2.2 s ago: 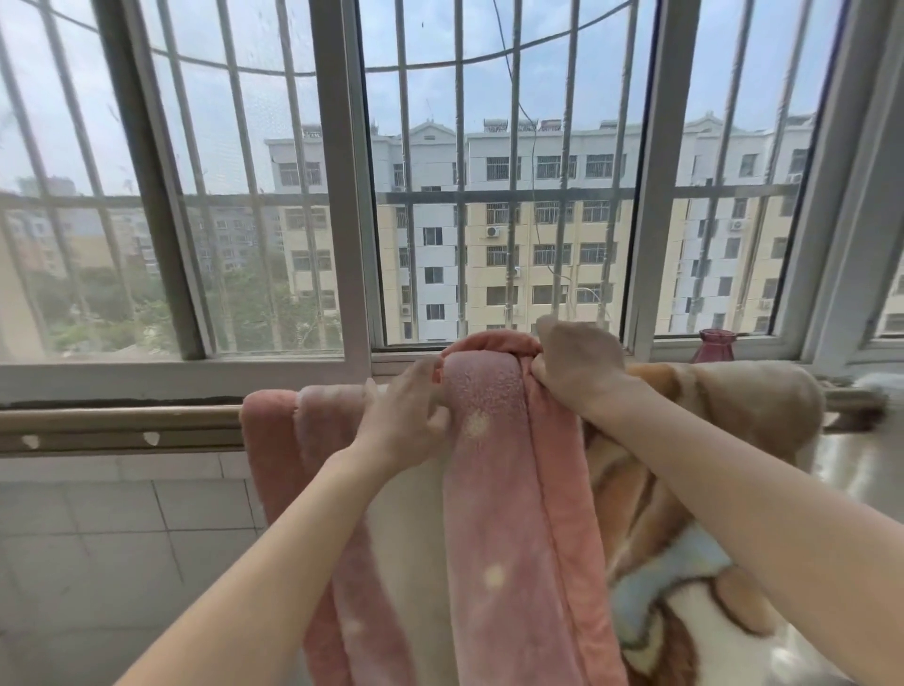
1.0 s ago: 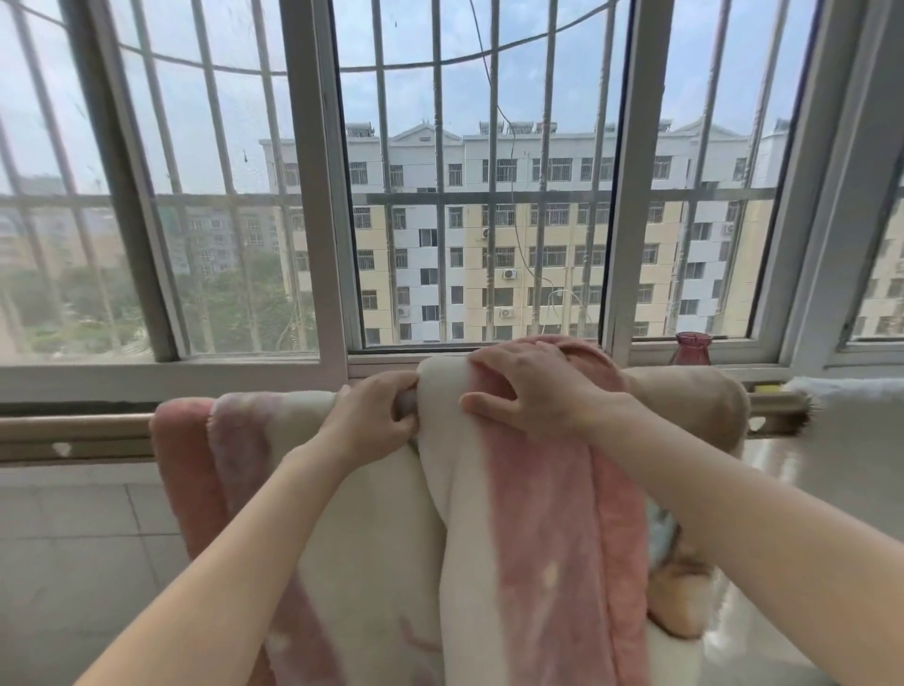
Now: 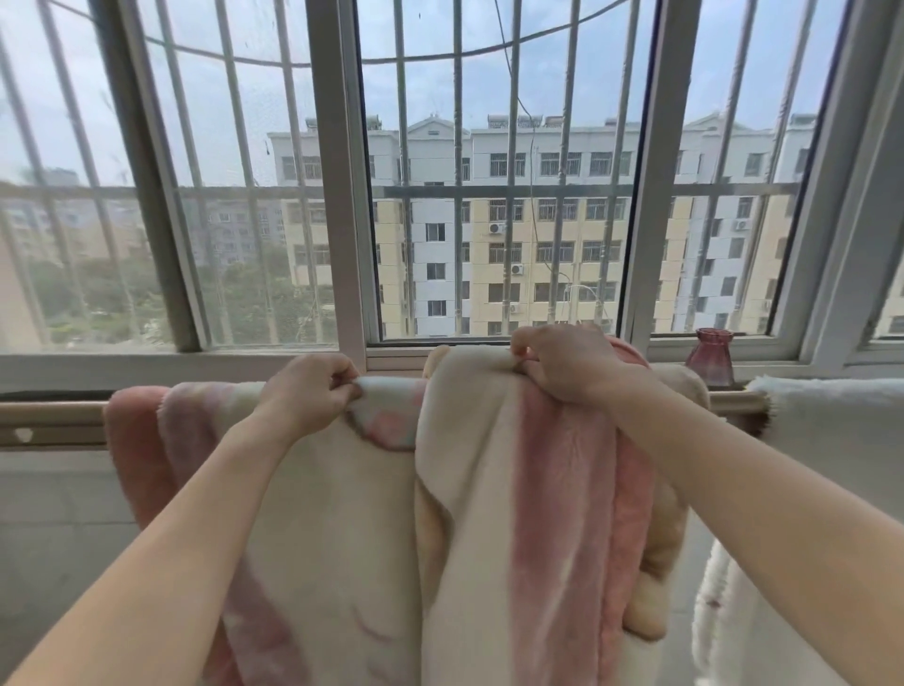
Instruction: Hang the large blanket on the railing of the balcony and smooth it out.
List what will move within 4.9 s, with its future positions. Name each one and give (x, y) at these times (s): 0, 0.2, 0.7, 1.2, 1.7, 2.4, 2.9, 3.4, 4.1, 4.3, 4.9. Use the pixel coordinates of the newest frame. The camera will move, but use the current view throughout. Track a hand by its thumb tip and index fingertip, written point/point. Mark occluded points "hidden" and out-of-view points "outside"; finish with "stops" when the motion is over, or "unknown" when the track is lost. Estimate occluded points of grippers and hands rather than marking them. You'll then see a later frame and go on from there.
pink-bordered teddy bear blanket: (417, 516) (411, 521) (439, 519) (465, 513) (452, 509) (464, 499) (444, 497) (434, 509) (455, 519) (471, 521) (507, 521)
left hand: (355, 388)/(358, 388) (342, 392)/(347, 389) (439, 404)/(440, 374) (453, 387)/(458, 383) (409, 383)/(414, 380) (477, 379)/(476, 385) (434, 367)/(429, 374) (382, 413)/(375, 369) (402, 415)/(401, 376) (443, 415)/(445, 376) (506, 411)/(510, 379)
right hand: (515, 354)/(512, 351) (519, 354)/(517, 350) (466, 395)/(465, 350) (537, 362)/(536, 362) (622, 359)/(620, 360) (540, 374)/(533, 357) (569, 353)/(564, 358) (447, 387)/(457, 373) (504, 375)/(515, 381) (517, 378)/(521, 388) (617, 384)/(597, 358)

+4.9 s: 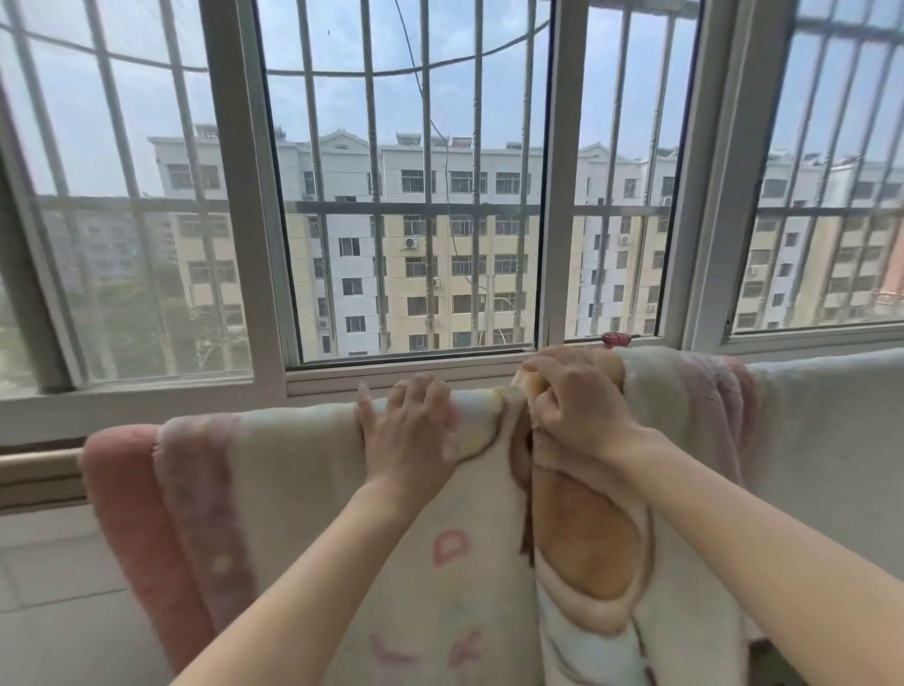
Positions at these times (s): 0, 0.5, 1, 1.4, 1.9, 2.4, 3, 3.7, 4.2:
pink-bordered teddy bear blanket: (452, 537) (459, 531) (412, 529) (368, 533) (392, 530) (420, 534) (343, 562) (320, 535) (287, 537)
left hand: (443, 426)/(445, 394) (491, 405)/(487, 399) (404, 393)/(405, 385) (340, 399)/(337, 391) (314, 422)/(317, 400) (203, 452)/(194, 414) (22, 507)/(17, 459) (22, 501)/outside outside
right hand: (544, 390)/(524, 368) (564, 384)/(555, 372) (581, 355)/(553, 347) (538, 369)/(521, 351) (387, 415)/(389, 388) (232, 449)/(238, 414) (59, 475)/(96, 451) (9, 445)/(36, 453) outside/(34, 436)

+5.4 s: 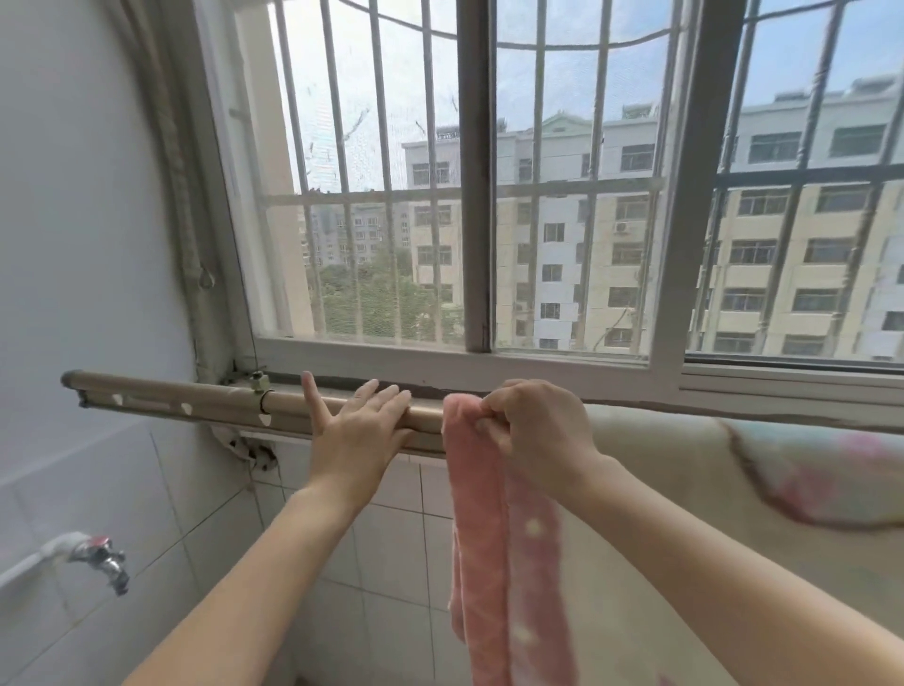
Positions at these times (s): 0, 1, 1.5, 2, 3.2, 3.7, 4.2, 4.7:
pink-bordered teddy bear blanket: (727, 559) (657, 543) (621, 537) (620, 532) (589, 528) (573, 521) stops
left hand: (413, 423)/(408, 385) (355, 422)/(352, 390) (366, 416)/(364, 389) (328, 418)/(329, 394) (318, 425)/(314, 406) (322, 423)/(329, 406) (287, 423)/(279, 366) (287, 408)/(296, 397)
right hand: (473, 411)/(480, 413) (417, 406)/(425, 406) (377, 401)/(392, 407) (386, 430)/(407, 413) (355, 411)/(375, 405) (350, 391)/(360, 395) (351, 414)/(378, 390) (365, 397)/(367, 400)

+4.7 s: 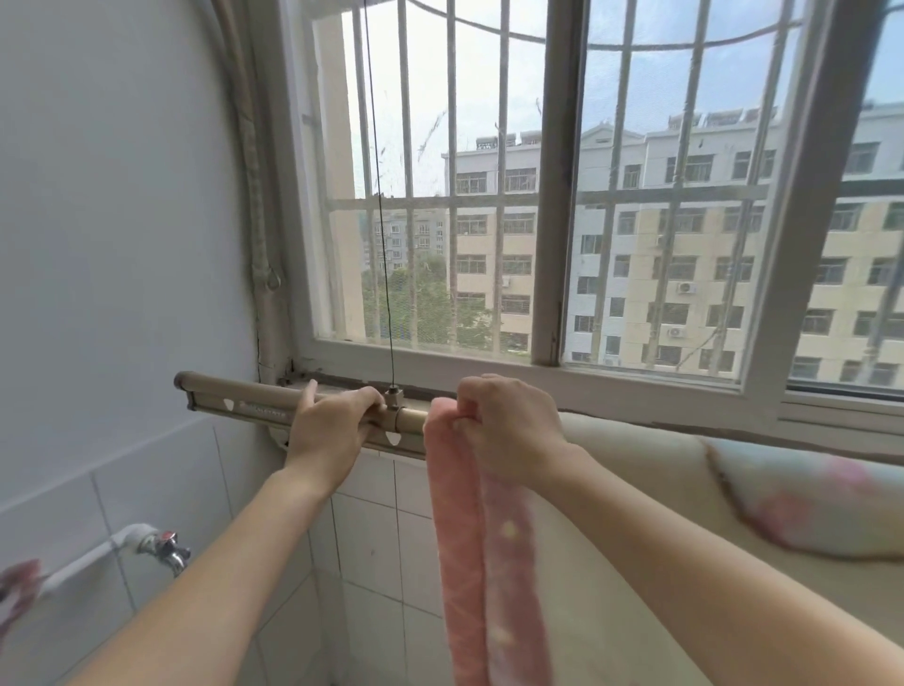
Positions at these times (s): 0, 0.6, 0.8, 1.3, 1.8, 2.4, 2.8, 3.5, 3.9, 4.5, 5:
pink-bordered teddy bear blanket: (720, 573) (672, 564) (680, 567) (823, 635) outside outside outside outside outside outside outside
left hand: (367, 416)/(377, 405) (355, 424)/(372, 406) (371, 425)/(376, 382) (480, 438)/(453, 429) (522, 447)/(518, 422) outside/(873, 484) outside outside outside outside outside
right hand: (458, 411)/(461, 414) (411, 391)/(422, 404) (413, 396)/(418, 397) (538, 453)/(530, 418) (761, 513)/(723, 443) outside outside outside outside outside unknown

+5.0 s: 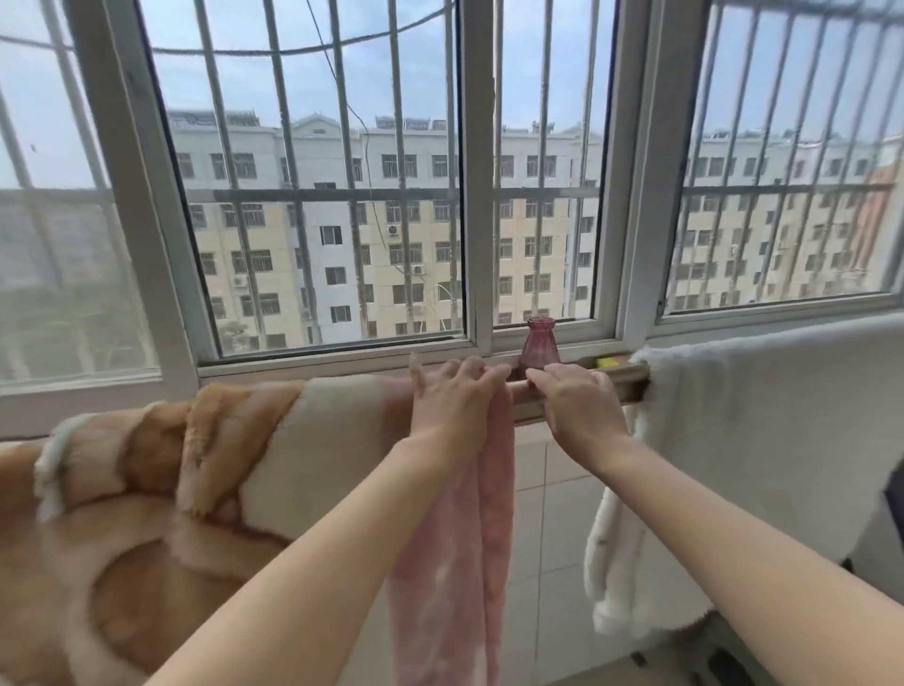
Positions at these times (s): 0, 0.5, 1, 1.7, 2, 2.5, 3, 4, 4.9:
pink-bordered teddy bear blanket: (240, 545) (296, 541) (339, 528) (358, 521) (337, 538) (248, 590) (190, 623) (81, 616) (160, 587)
left hand: (480, 395)/(510, 366) (515, 372)/(520, 372) (559, 373)/(551, 365) (590, 369)/(580, 370) (587, 382)/(567, 383) (472, 411)/(436, 384) (205, 426)/(197, 399) outside (248, 422)/(238, 387)
right hand: (548, 389)/(528, 365) (576, 390)/(568, 376) (587, 393)/(577, 380) (615, 391)/(610, 351) (619, 391)/(593, 367) (505, 390)/(512, 376) (317, 442)/(333, 400) (193, 411)/(197, 417) (279, 410)/(299, 389)

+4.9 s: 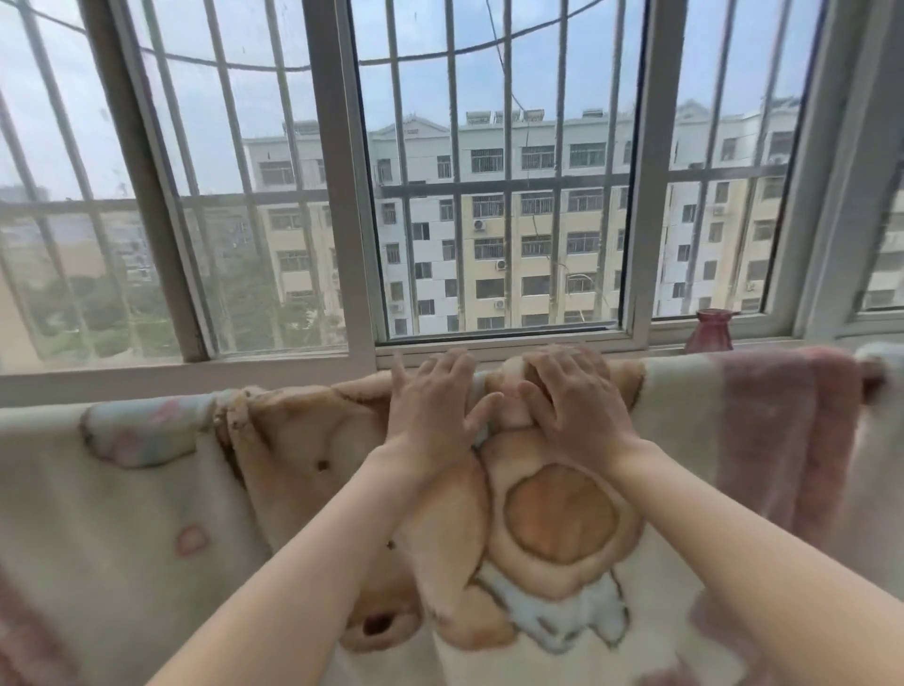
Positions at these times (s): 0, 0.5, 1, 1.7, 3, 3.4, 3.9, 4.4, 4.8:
pink-bordered teddy bear blanket: (431, 530) (529, 520) (596, 502) (642, 477) (704, 523) (643, 585) (526, 566) (493, 548) (511, 544)
left hand: (496, 393)/(478, 361) (689, 396)/(672, 362) (833, 393)/(815, 356) (862, 366)/(869, 354) (901, 358)/(880, 345) (792, 381)/(740, 343) (506, 400)/(496, 351) (474, 376)/(463, 393) (493, 377)/(474, 385)
right hand: (523, 384)/(528, 367) (692, 407)/(696, 359) (874, 382)/(842, 348) outside/(896, 341) (900, 385)/(883, 341) (806, 385)/(793, 348) (598, 402)/(582, 360) (537, 404)/(536, 381) (557, 401)/(551, 366)

